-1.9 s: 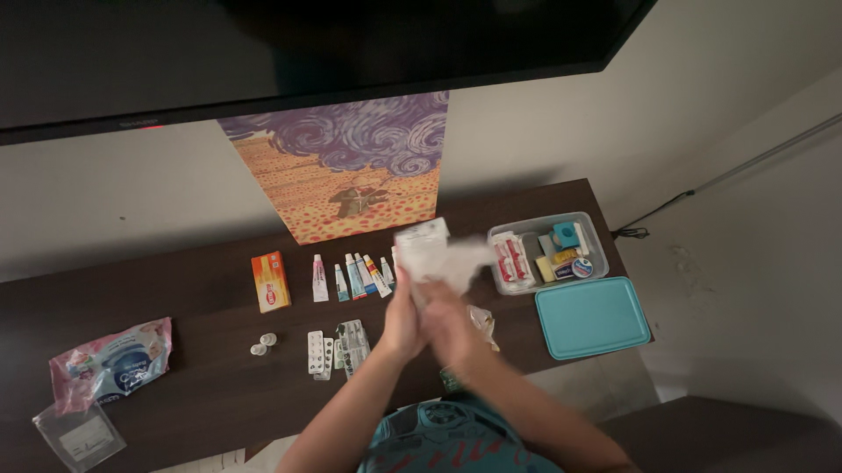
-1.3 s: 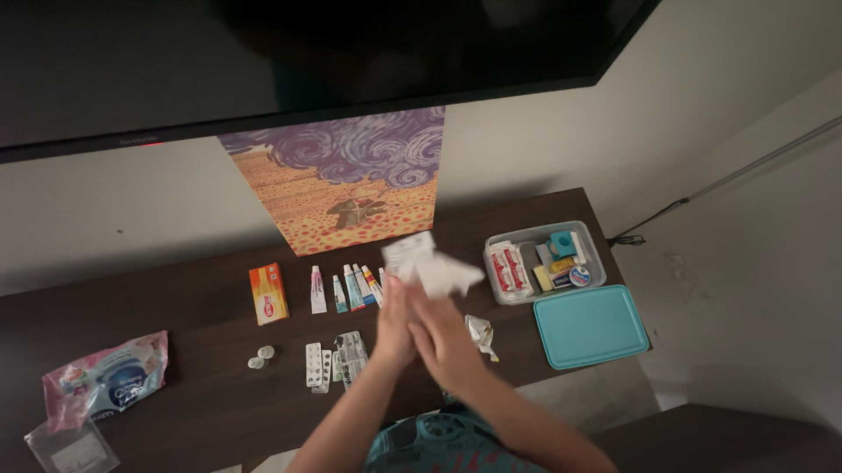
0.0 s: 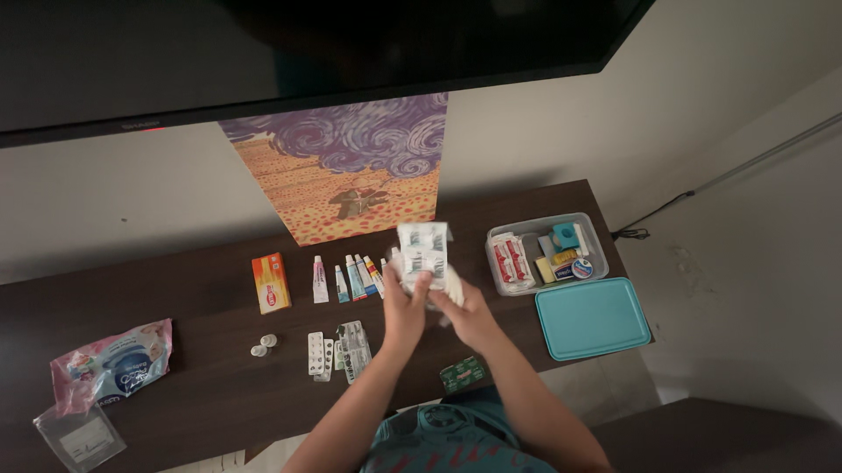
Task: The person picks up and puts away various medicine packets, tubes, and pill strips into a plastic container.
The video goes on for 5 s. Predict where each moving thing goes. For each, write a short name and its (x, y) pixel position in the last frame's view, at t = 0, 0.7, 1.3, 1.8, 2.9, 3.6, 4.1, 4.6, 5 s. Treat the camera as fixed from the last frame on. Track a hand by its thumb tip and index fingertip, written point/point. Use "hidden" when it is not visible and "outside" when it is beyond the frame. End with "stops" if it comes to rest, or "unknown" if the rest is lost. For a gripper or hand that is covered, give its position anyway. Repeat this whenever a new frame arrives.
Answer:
large silver foil pill strip: (424, 256) (391, 249) (443, 304) (436, 291) (461, 272) (448, 285) stops
white wet wipe: (451, 284) (417, 298) (467, 238) (500, 264) (522, 270) (498, 282) (491, 301) stops
left hand: (425, 274)/(411, 264) (371, 249)/(423, 242) (432, 293)/(456, 311) (412, 277)/(444, 303) (456, 313)/(441, 276) (446, 318)/(444, 274) (436, 330)/(444, 273) (440, 331)/(451, 286) (443, 331)/(452, 284)
right hand: (432, 293)/(428, 280) (401, 342)/(394, 305) (463, 250)/(456, 221) (485, 260)/(479, 242) (490, 255)/(480, 223) (469, 276)/(459, 263) (479, 267)/(462, 261) (480, 274)/(465, 271) (480, 274)/(466, 270)

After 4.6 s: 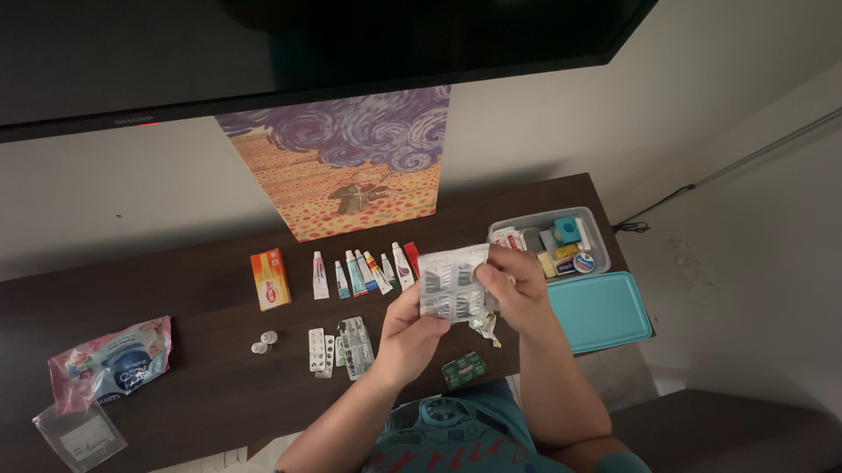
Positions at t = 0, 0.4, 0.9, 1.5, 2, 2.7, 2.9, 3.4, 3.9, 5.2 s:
large silver foil pill strip: (454, 282) (454, 283) (451, 274) (474, 240) (457, 271) (503, 261) (518, 241) (508, 248) (510, 247) (515, 250)
white wet wipe: (494, 293) (494, 290) (494, 287) (501, 276) (487, 283) (540, 274) (549, 252) (536, 255) hidden (542, 248)
left hand: (442, 327)/(453, 281) (444, 327)/(454, 279) (420, 281)/(443, 263) (436, 286)/(432, 253) (436, 266)/(437, 271) (493, 234)/(492, 239) (513, 217)/(504, 222) (505, 225)/(493, 221) (499, 230)/(508, 217) (503, 253)/(509, 237)
right hand: (483, 269)/(467, 266) (483, 270)/(468, 265) (489, 260)/(465, 241) (478, 261)/(474, 251) (456, 287)/(457, 253) (518, 271)/(522, 264) (531, 251)/(538, 245) (524, 254)/(533, 246) (513, 259)/(530, 245) (526, 250)/(535, 240)

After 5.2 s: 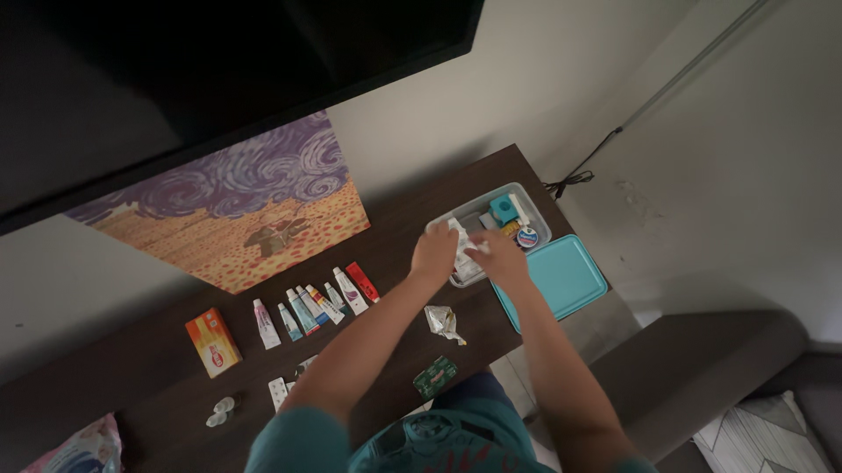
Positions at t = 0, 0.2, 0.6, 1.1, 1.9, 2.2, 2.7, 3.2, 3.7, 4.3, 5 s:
white wet wipe: (482, 247) (486, 286) (452, 315) (423, 315) (422, 301) (422, 311) (404, 290) (392, 289) (421, 263) (438, 324) (421, 357)
yellow and silver medicine packet: (443, 322) (443, 322) (432, 312) (391, 296) (399, 310) (398, 311) (395, 270) (407, 330) (364, 325) (338, 348) (384, 339)
left hand: (447, 259)/(449, 242) (450, 306)/(435, 295) (419, 309)/(420, 306) (375, 303)/(391, 286) (387, 322)/(386, 306) (383, 314)/(380, 308) (389, 341)/(374, 282) (405, 362)/(389, 300) (346, 316)/(359, 293) (252, 360)/(348, 289) (322, 346)/(379, 276)
right hand: (466, 253)/(473, 240) (464, 289)/(466, 287) (437, 317)/(442, 305) (398, 304)/(397, 297) (420, 290)/(422, 288) (421, 292)/(422, 292) (387, 330)/(367, 311) (393, 298)/(385, 266) (422, 255)/(417, 247) (431, 331)/(427, 311) (421, 341)/(414, 321)

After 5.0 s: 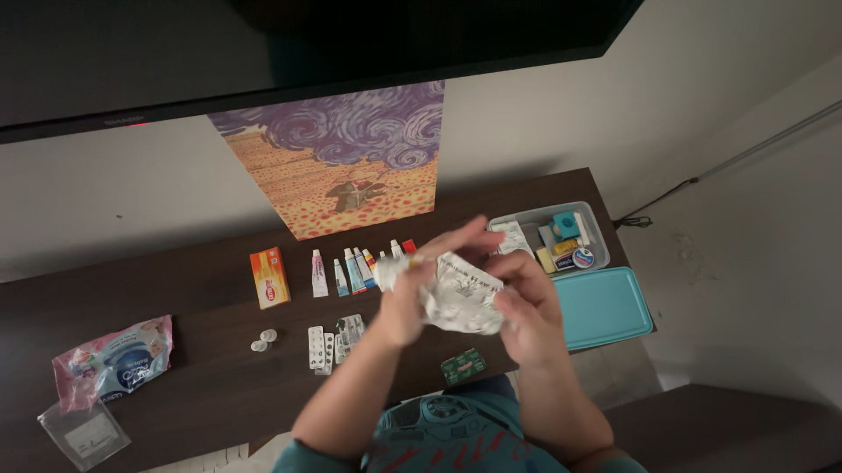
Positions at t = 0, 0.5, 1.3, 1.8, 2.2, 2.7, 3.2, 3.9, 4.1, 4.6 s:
white wet wipe: (482, 316) (468, 334) (468, 314) (466, 319) (464, 320) (478, 286) (456, 247) (497, 289) (500, 289) (528, 293)
yellow and silver medicine packet: (451, 292) (464, 267) (491, 243) (488, 246) (488, 248) (433, 221) (445, 234) (491, 260) (481, 267) (518, 251)
left hand: (424, 266)/(477, 224) (505, 195)/(570, 252) (462, 239)/(459, 275) (463, 241)/(455, 277) (459, 241)/(456, 282) (421, 233)/(436, 225) (411, 268)/(451, 263) (470, 283)/(445, 263) (466, 280)/(466, 287) (511, 287)/(499, 268)
right hand: (497, 294)/(493, 277) (455, 323)/(457, 287) (489, 284)/(469, 273) (486, 288)/(461, 297) (486, 290)/(456, 293) (492, 262)/(482, 256) (428, 308)/(430, 257) (506, 257)/(496, 250) (501, 255)/(495, 263) (529, 271)/(527, 262)

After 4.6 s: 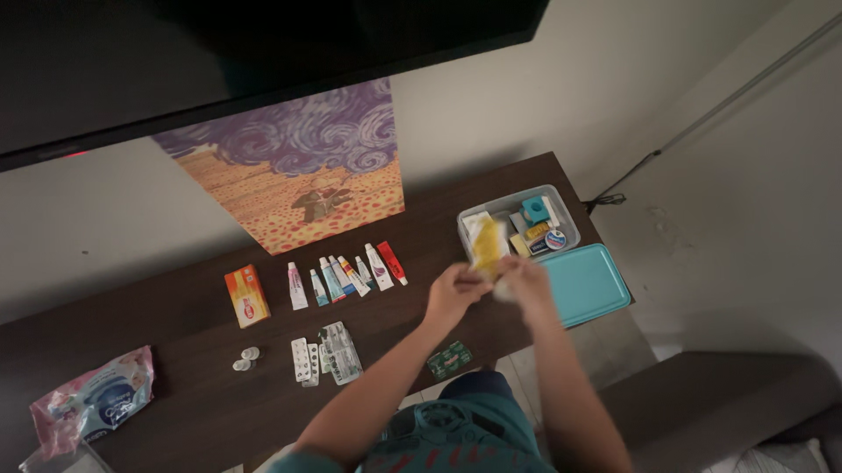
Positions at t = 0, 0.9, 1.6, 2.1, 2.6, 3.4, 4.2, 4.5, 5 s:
white wet wipe: (505, 288) (514, 246) (474, 261) (413, 258) (446, 262) (404, 276) (449, 313) (441, 316) (491, 331)
yellow and silver medicine packet: (488, 248) (479, 233) stops
green pill strip: (449, 359) (449, 359) (416, 293) (395, 268) (405, 274) hidden (399, 271) (399, 268) (448, 288)
left hand: (486, 285)/(474, 267) (440, 282)/(437, 273) (421, 296)/(426, 282) (395, 276)/(423, 258) (401, 271)/(409, 267) (379, 263)/(412, 251) (394, 259)/(412, 238) (402, 266)/(422, 265) (440, 283)/(452, 288)
right hand: (503, 266)/(501, 257) (500, 229)/(506, 224) (470, 261)/(471, 248) (420, 284)/(413, 252) (459, 266)/(448, 264) (403, 309)/(401, 283) (436, 291)/(443, 281) (431, 296)/(427, 291) (471, 301)/(470, 291)

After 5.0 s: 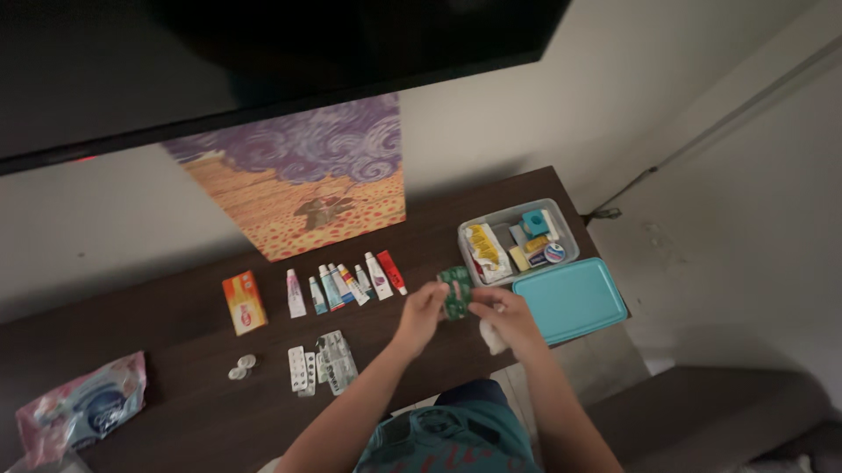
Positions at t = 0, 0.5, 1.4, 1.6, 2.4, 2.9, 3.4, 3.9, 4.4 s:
white wet wipe: (493, 335) (515, 265) (497, 277) (510, 276) (491, 283) (523, 270) (520, 323) (481, 331) (477, 328)
green pill strip: (455, 293) (490, 242) (490, 253) (490, 255) (463, 260) (440, 280) (422, 340) (375, 347) (374, 350)
clear plastic container: (518, 242) (518, 242) (518, 242) (518, 242) (494, 241) (467, 262) (449, 324) (406, 334) (400, 332)
left hand: (443, 287)/(455, 292) (486, 241)/(486, 219) (476, 254)/(475, 242) (475, 260)/(471, 245) (452, 267)/(452, 252) (425, 287)/(430, 271) (403, 362)/(407, 337) (353, 362)/(362, 339) (354, 362)/(361, 344)
right hand: (473, 305)/(472, 296) (501, 245)/(505, 239) (490, 256)/(491, 252) (490, 268)/(494, 253) (467, 266)/(477, 255) (519, 244)/(519, 231) (496, 296)/(503, 292) (457, 303)/(463, 303) (452, 302)/(458, 301)

